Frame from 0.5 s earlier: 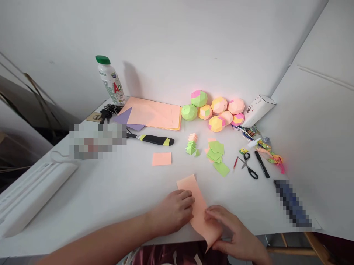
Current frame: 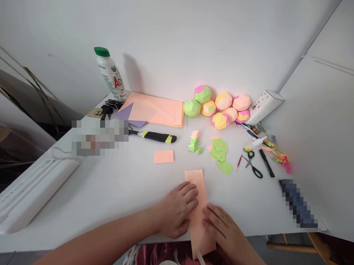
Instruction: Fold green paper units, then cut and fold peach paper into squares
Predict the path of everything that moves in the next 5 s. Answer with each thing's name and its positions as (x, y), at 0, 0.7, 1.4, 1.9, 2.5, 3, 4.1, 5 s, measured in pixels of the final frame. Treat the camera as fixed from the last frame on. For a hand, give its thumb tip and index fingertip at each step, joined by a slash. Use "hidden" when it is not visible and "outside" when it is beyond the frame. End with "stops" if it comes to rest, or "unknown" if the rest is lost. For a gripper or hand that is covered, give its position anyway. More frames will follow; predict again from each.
long peach paper strip: (199, 212) (197, 185) (193, 181) (192, 181) (193, 180) (193, 180) (192, 179) (194, 182)
left hand: (188, 223)/(195, 208) (190, 195)/(191, 192) (188, 193)/(192, 190) (185, 196)/(191, 186) (188, 197)/(191, 185) (188, 194)/(191, 185) (188, 193)/(191, 185) (189, 184)/(189, 181)
right hand: (212, 233)/(201, 221) (201, 171)/(199, 177) (197, 170)/(196, 170) (198, 168)/(195, 171) (199, 173)/(196, 168) (200, 174)/(195, 169) (200, 174)/(194, 169) (202, 176)/(196, 170)

